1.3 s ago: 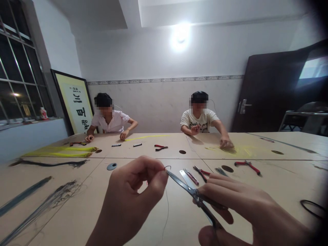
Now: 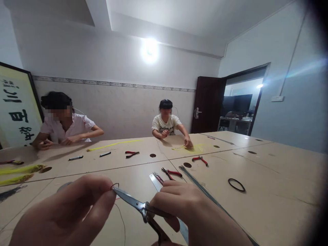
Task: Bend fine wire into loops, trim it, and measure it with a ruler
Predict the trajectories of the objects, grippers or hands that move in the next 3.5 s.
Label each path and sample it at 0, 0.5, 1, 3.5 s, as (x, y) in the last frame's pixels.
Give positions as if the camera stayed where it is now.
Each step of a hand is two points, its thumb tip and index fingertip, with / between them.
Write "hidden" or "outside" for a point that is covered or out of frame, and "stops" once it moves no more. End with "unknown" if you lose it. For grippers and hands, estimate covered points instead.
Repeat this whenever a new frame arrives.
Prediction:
right hand: outside/(142, 231) outside/(153, 233) outside/(167, 238) outside/(150, 230)

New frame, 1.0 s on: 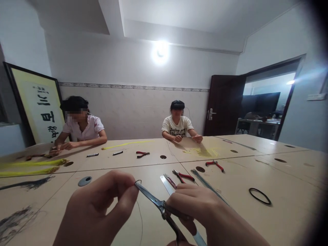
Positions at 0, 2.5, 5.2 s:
metal scissors: (163, 208) (158, 206) (168, 186)
right hand: outside/(184, 238) outside/(166, 227) (165, 207)/(164, 202)

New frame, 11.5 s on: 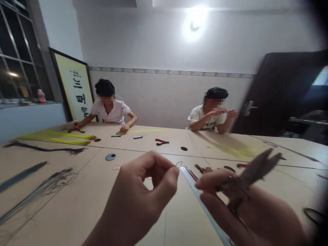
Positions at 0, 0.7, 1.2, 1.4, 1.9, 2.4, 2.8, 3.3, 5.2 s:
metal scissors: hidden (231, 171) (243, 170) (256, 192) (251, 196) (249, 207) (241, 200) (239, 199) (190, 172)
fine wire with hooked end: (178, 165) (195, 175) (196, 171) (196, 174) (199, 178) (198, 178) (199, 179) (199, 180) hidden
left hand: (172, 169)/(178, 181) (181, 174)/(186, 185) (183, 175)/(189, 191) (192, 175)/(195, 194) (197, 178)/(199, 200) (200, 179)/(201, 201) (196, 182)/(203, 201) (187, 181)/(196, 196) unknown

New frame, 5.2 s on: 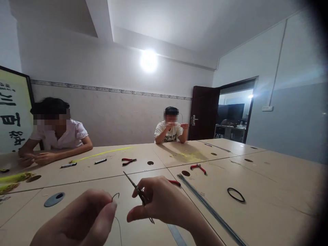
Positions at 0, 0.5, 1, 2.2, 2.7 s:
metal scissors: (139, 191) (132, 209) (132, 190) (144, 231) (149, 204)
fine wire with hooked end: hidden hidden (100, 193) (108, 242) (114, 176)
right hand: (120, 229)/(135, 205) outside/(117, 199) (126, 192)/(126, 217) (137, 235)/outside (143, 212)/(135, 224)

